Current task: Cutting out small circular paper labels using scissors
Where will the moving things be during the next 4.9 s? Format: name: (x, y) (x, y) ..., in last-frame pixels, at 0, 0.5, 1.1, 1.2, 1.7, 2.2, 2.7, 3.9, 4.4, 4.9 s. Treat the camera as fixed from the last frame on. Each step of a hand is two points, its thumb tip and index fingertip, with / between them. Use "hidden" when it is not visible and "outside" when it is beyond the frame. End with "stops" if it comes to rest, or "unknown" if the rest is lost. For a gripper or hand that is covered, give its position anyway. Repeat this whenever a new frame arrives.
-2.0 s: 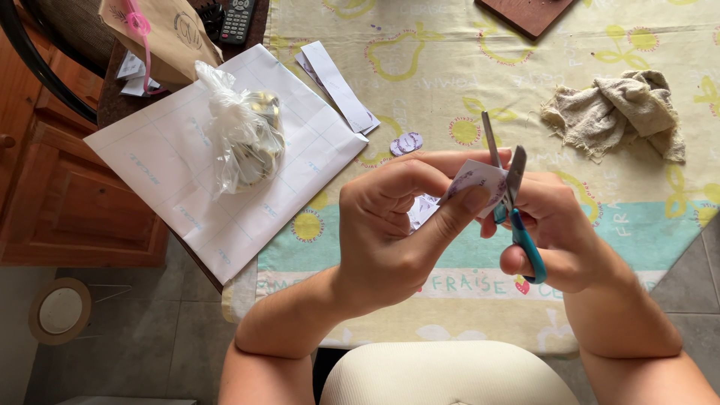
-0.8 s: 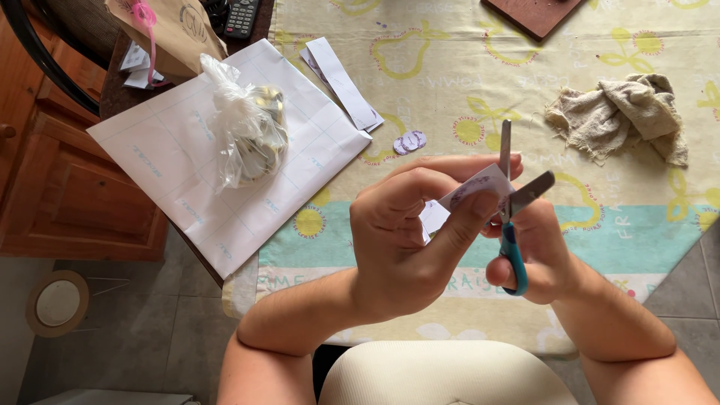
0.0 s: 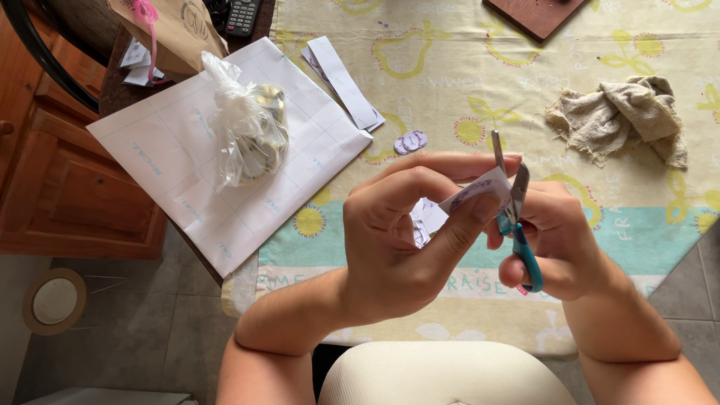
scissors with teal handles: (513, 219) (515, 217) (498, 185) (492, 189) (499, 182) (501, 189) (504, 196) (498, 181) (498, 174) (500, 158)
white paper label with purple ring: (479, 191) (483, 192) (479, 152) (474, 155) (477, 155) (472, 161) (471, 170) (489, 148) (484, 145) (482, 124)
left hand: (487, 201)/(475, 224) (494, 199)/(478, 223) (479, 168)/(476, 166) (476, 166)/(475, 171) (478, 161)/(474, 178) (479, 167)/(463, 190) (482, 176)/(436, 197) (499, 155)/(485, 183) (495, 154)/(477, 176) (496, 137)/(493, 141)
right hand: (517, 277)/(498, 247) (520, 274)/(500, 240) (493, 236)/(470, 225) (483, 232)/(462, 227) (494, 226)/(477, 219) (499, 234)/(496, 228) (507, 249)/(513, 232) (500, 223)/(478, 215) (503, 220)/(486, 214) (507, 198)/(484, 202)

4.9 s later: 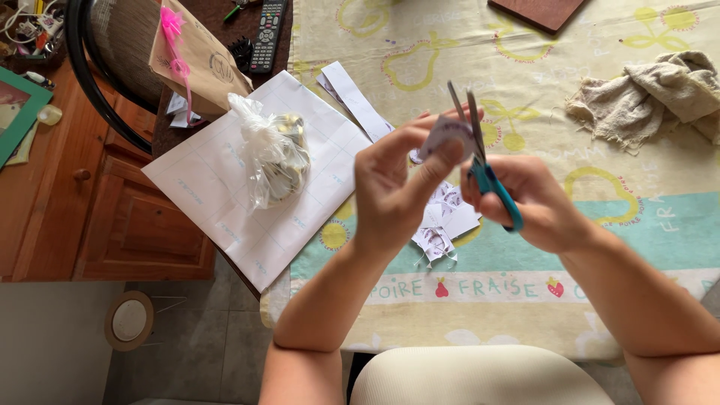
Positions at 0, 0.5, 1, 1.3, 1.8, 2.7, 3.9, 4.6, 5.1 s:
scissors with teal handles: (480, 164) (472, 223) (466, 231) stops
white paper label with purple ring: (448, 138) (448, 195) (446, 204) (445, 206) (441, 206) (437, 210) stops
left hand: (460, 149)/(461, 152) (451, 198)/(450, 202) (452, 204)/(451, 218) (453, 205)/(451, 220) (452, 205)/(445, 222) (447, 211)/(441, 226) stops
right hand: (486, 203)/(475, 207) (469, 235)/(472, 260) (458, 246)/(461, 266) (457, 243)/(461, 260) (460, 250)/(471, 269) (460, 255)/(472, 270) (457, 253)/(467, 270) (459, 256)/(480, 273) (459, 254)/(479, 271)

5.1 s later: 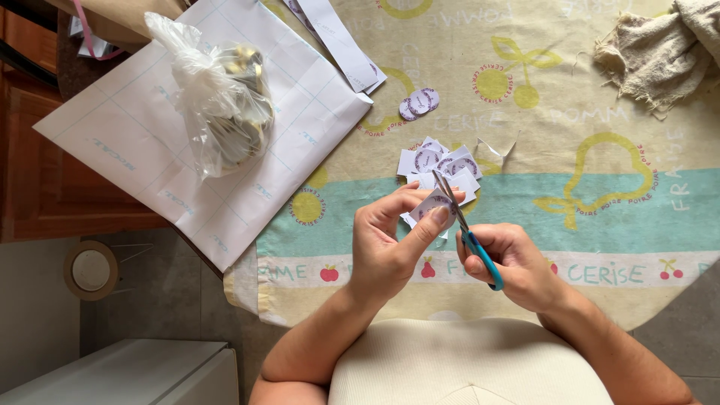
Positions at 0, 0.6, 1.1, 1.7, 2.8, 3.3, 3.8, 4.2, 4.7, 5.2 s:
left hand: (450, 209)/(441, 229) (451, 210)/(443, 233) (450, 211)/(437, 234) (449, 207)/(440, 230) (452, 210)/(439, 236) (445, 216)/(441, 229) (453, 216)/(445, 237) (449, 217)/(439, 236) (451, 218)/(442, 239) (456, 224)/(445, 241)
right hand: (458, 257)/(478, 273) (456, 256)/(457, 266) (457, 261)/(472, 272) (456, 264)/(473, 275) (455, 261)/(469, 269) (452, 256)/(463, 267) (457, 258)/(454, 263) (457, 260)/(460, 268) (458, 263)/(472, 271) (460, 267)/(467, 268)

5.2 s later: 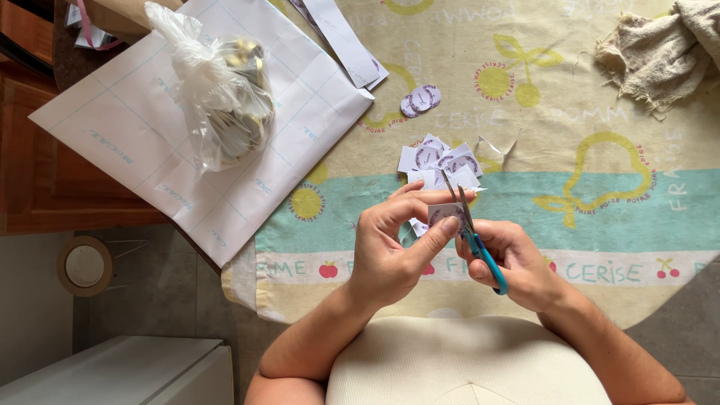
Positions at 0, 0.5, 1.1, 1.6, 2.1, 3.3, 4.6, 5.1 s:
white paper label with purple ring: (446, 216) (443, 221) (441, 223) (444, 217) (439, 218) (446, 221) (442, 233) (451, 228)
left hand: (459, 220)/(448, 236) (455, 223)/(443, 243) (456, 230)/(442, 245) (456, 217)/(447, 236) (453, 218)/(443, 238) (457, 224)/(447, 245) (453, 237)/(440, 254) (470, 247)/(454, 246)
right hand: (461, 264)/(468, 265) (461, 272)/(483, 273) (466, 277)/(489, 277) (454, 266)/(458, 264) (459, 272)/(473, 272) (464, 275)/(463, 270) (469, 286)/(486, 279) (471, 278)/(478, 273)

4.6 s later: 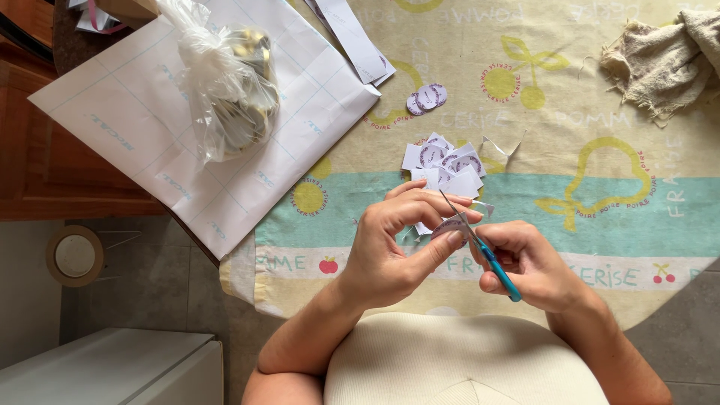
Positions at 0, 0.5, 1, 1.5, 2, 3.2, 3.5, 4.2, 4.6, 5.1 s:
white paper label with purple ring: (451, 228) (460, 224) (455, 213) (458, 217) (457, 217) (456, 221) stops
left hand: (463, 233)/(449, 250) (480, 243)/(463, 242) (466, 219)/(462, 229) (468, 218)/(459, 242) (467, 218)/(458, 245) (466, 219)/(457, 244) (466, 220)/(458, 247) (458, 221)/(445, 240) (455, 223)/(442, 239) (463, 220)/(455, 237)
right hand: (473, 283)/(489, 278) (476, 276)/(482, 271) (463, 263)/(456, 261) (464, 266)/(453, 256) (466, 265)/(460, 260) (464, 274)/(460, 267) (468, 272)/(459, 263) (462, 274)/(467, 271) (460, 274)/(473, 272) (461, 273)/(461, 267)

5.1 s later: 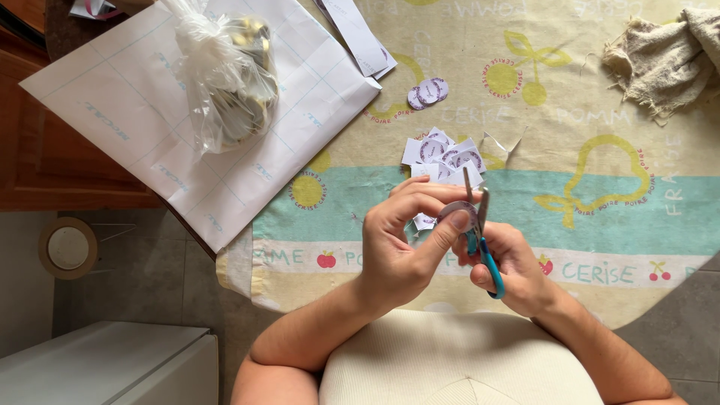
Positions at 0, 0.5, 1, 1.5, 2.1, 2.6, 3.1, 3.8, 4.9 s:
scissors with teal handles: (478, 236) (477, 235) (476, 235) (476, 235) (475, 234) (475, 235) (514, 218) (532, 211) (543, 133)
white paper label with purple ring: (457, 216) (455, 216) (452, 216) (450, 214) (448, 214) (447, 213) (455, 214) (469, 224) (453, 95)
left hand: (469, 213)/(461, 231) (464, 212)/(454, 231) (463, 212)/(454, 228) (462, 211)/(453, 227) (462, 210)/(452, 225) (459, 210)/(450, 224) (467, 213)/(455, 224) (481, 228)/(485, 200) (400, 174)/(419, 140)
right hand: (464, 267)/(464, 261) (463, 267)/(464, 263) (463, 266)/(472, 268) (463, 266)/(476, 269) (462, 269)/(481, 272) (464, 270)/(485, 274) (488, 258)/(475, 255) (481, 224)/(489, 219) (526, 165)/(533, 167)

